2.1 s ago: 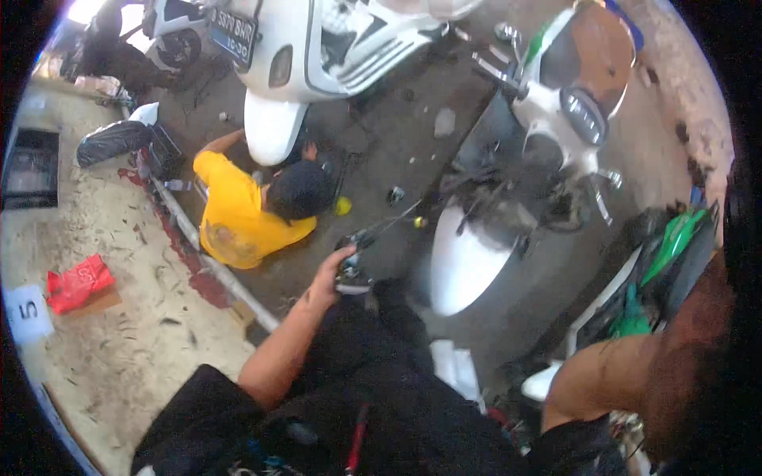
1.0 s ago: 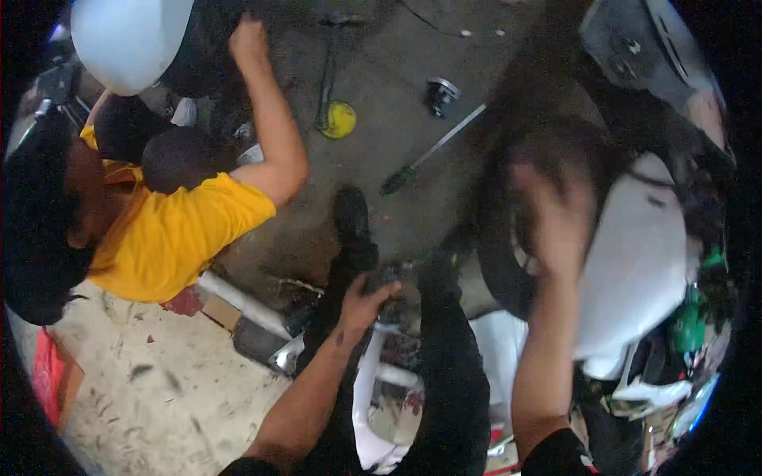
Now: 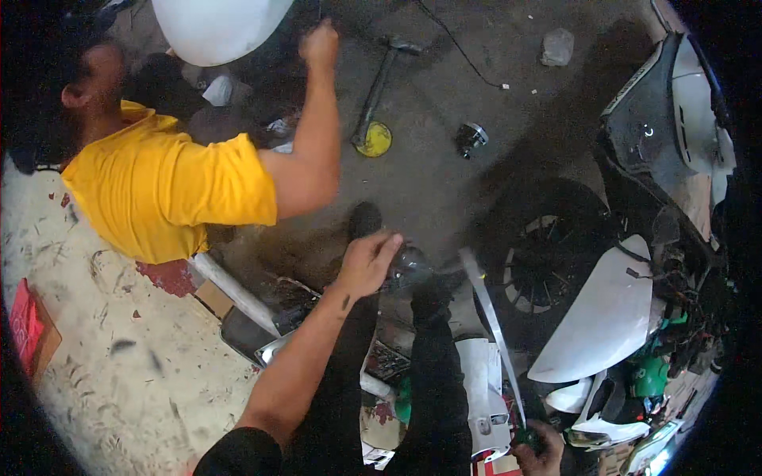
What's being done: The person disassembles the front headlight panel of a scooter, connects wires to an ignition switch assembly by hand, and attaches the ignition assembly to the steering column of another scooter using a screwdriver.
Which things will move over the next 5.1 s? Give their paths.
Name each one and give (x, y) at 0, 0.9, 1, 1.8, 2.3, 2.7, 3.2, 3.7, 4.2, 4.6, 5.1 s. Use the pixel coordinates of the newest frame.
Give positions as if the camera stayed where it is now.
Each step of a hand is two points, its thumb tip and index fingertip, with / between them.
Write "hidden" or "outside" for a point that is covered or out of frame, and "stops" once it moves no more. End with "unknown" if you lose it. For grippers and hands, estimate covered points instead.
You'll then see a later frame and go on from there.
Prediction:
long green-handled screwdriver: (502, 355) (464, 376) (464, 377) (470, 392) (514, 417) (626, 386) (643, 330) (628, 305) (613, 298) (577, 265) (517, 222)
silver and black ignition assembly: (396, 264) (393, 267) (394, 267) (398, 292) (400, 314) (421, 317) (420, 305) (423, 304) (417, 309) (416, 293) (413, 268)
small round black switch with lead: (413, 262) (410, 271) (411, 271) (414, 295) (414, 319) (443, 310) (443, 287) (445, 289) (438, 290) (436, 275) (439, 258)
left hand: (397, 236)/(397, 238) (413, 239)/(402, 239) (412, 239)/(400, 238) (421, 269)/(412, 255) (426, 294)/(403, 293) (443, 279)/(421, 292) (436, 257)/(419, 269) (439, 255)/(423, 269) (426, 261)/(415, 271) (422, 251)/(413, 263) (413, 227)/(407, 239)
right hand: (520, 441)/(525, 424) (509, 444)/(512, 421) (508, 447)/(510, 425) (520, 450)/(515, 428) (561, 440)/(580, 413) (629, 350)/(646, 324) (631, 304)/(643, 271) (617, 280)/(628, 253) (627, 273)/(638, 244) (608, 245)/(613, 225) (550, 213)/(563, 196)

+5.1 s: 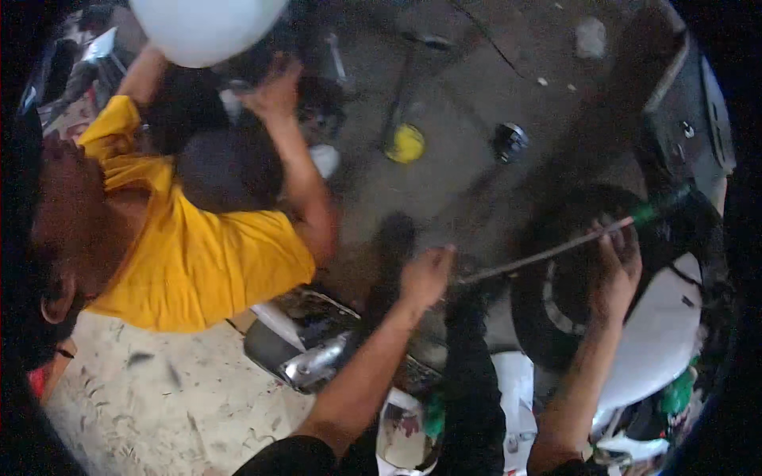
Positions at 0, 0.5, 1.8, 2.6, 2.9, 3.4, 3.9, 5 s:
long green-handled screwdriver: (571, 244) (578, 238) (601, 232) (576, 214) (576, 214) (572, 252) (567, 246) (575, 224)
silver and black ignition assembly: (450, 289) (469, 279) (463, 260) (467, 286) (451, 292) (468, 286) (459, 281) (424, 258)
small round black switch with lead: (480, 281) (481, 264) (482, 255) hidden hidden hidden (477, 283) (442, 257)
left hand: (452, 245)/(444, 256) (468, 245)/(456, 243) (479, 279)/(454, 240) (463, 265)/(453, 263) (460, 266)/(452, 264) (468, 267)/(460, 263) (456, 255)/(453, 255) (415, 234)/(422, 230)
right hand: (604, 231)/(616, 210) (620, 219)/(619, 201) (624, 222)/(631, 204) (553, 195)/(561, 190) (560, 197)/(564, 197) (567, 263)/(576, 244) (623, 237)/(631, 224) (636, 211)/(643, 190)

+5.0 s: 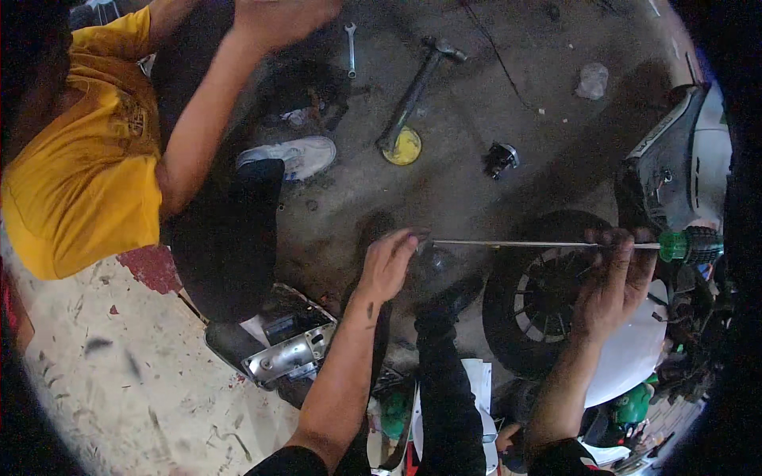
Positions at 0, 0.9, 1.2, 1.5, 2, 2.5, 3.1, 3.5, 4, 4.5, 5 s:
long green-handled screwdriver: (571, 244) (603, 276) (595, 279) (598, 294) (611, 309) (602, 335) (593, 321) (579, 288) (604, 301) (601, 301) (600, 294)
silver and black ignition assembly: (419, 262) (419, 275) (422, 276) (422, 276) (431, 282) (433, 286) (435, 304) (425, 296) (427, 293) (436, 296) (437, 296)
small round black switch with lead: (437, 262) (423, 288) (422, 288) (424, 284) (436, 281) (434, 285) (443, 296) (423, 290) (412, 285) stops
left hand: (414, 237)/(417, 233) (423, 257)/(424, 251) (424, 257)/(426, 250) (423, 253)/(423, 248) (429, 260)/(427, 251) (432, 263)/(431, 259) (441, 276)/(437, 275) (430, 271)/(425, 269) (431, 273)/(428, 269) (442, 276)/(447, 272) (439, 278)/(442, 273)
right hand: (625, 239)/(630, 223) (646, 281)/(656, 257) (641, 282)/(649, 261) (628, 294)/(636, 284) (637, 359)/(653, 274) (669, 369)/(694, 308) (683, 338)/(678, 258) (574, 286)/(584, 271) (592, 301)/(609, 281) (603, 304)/(617, 284) (612, 299)/(620, 281)

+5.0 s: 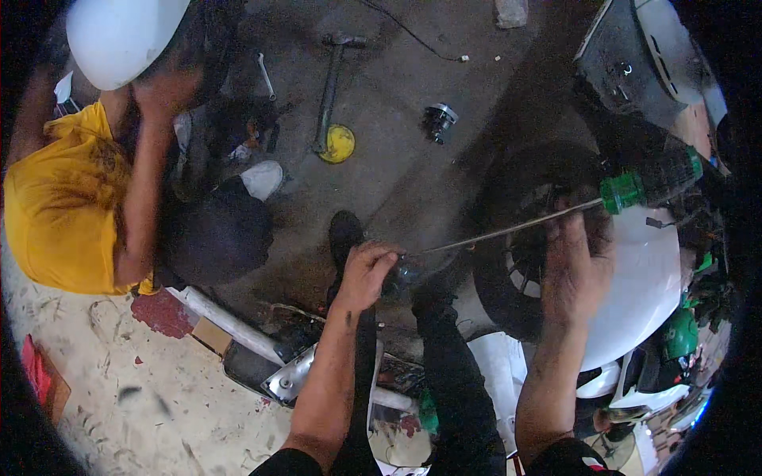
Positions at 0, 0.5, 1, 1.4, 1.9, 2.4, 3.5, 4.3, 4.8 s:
long green-handled screwdriver: (557, 214) (552, 216) (554, 219) (574, 221) (421, 275) (468, 217) (464, 224) (586, 270) (586, 270)
silver and black ignition assembly: (396, 274) (396, 273) (396, 273) (395, 276) (387, 273) (379, 266) (399, 273) (576, 371) (551, 301)
small round black switch with lead: (407, 273) (406, 273) (407, 272) (404, 278) hidden hidden (445, 181) stops
left hand: (392, 255)/(397, 249) (391, 253)/(398, 247) (393, 252)/(398, 246) (400, 252)/(398, 252) (392, 247)/(388, 254) (367, 227)/(378, 245) (406, 242)/(386, 236) (558, 332)/(548, 306) (541, 245)/(550, 233)
right hand: (575, 214)/(583, 189) (578, 208)/(583, 184) (581, 206)/(585, 186) (621, 219)/(613, 187) (403, 281)/(420, 263) (442, 213)/(452, 219) (465, 206)/(473, 205) (612, 413)/(627, 335) unknown

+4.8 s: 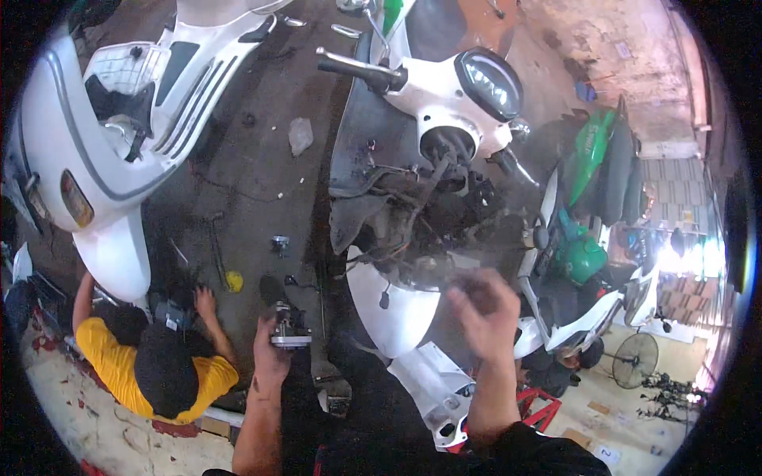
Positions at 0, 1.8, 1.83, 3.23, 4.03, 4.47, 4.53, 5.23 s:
silver and black ignition assembly: (289, 328) (361, 245) (362, 246) (373, 251) (363, 228) (373, 228) stops
black wires with metal connectors: (399, 256) (401, 250) (401, 250) (400, 235) (402, 207) (396, 221) stops
left hand: (267, 314)/(280, 307) (327, 220)/(368, 212) (329, 219)/(371, 208) (380, 227)/(361, 222) (371, 197)/(371, 207) (390, 194)/(391, 208) (392, 193)/(393, 207) (396, 199)/(388, 210)
right hand: (441, 298)/(442, 282) (416, 251)/(416, 241) (415, 253)/(415, 243) (412, 237)/(412, 230) (415, 208)/(413, 194) (409, 224)/(403, 213) (411, 225)/(404, 213) (407, 220)/(410, 210)

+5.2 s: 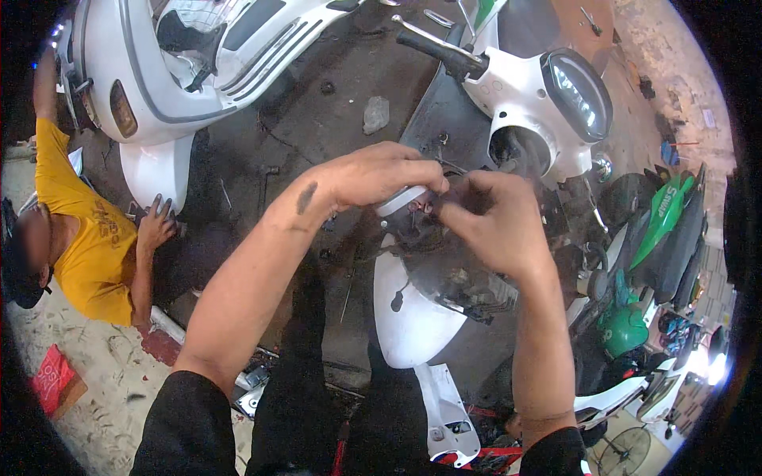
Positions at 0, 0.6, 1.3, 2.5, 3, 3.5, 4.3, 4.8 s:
silver and black ignition assembly: (408, 212) (411, 213) (402, 186) (382, 199) (379, 193) (391, 199) (390, 211) (395, 207)
black wires with metal connectors: (438, 207) (445, 210) (430, 205) (427, 224) (425, 225) (427, 231) (416, 238) (420, 229)
left hand: (440, 179)/(431, 193) (440, 180)/(431, 188) (418, 208)/(423, 160) (405, 216)/(381, 155) (402, 210)/(383, 158) (412, 219)/(393, 154) (387, 206)/(393, 170) (407, 213)/(402, 170)
right hand: (448, 210)/(457, 202) (452, 213)/(464, 195) (436, 210)/(443, 206) (441, 231)/(443, 223) (436, 234)/(441, 227) (439, 235)/(444, 228) (418, 239)/(421, 226) (430, 232)/(429, 225)

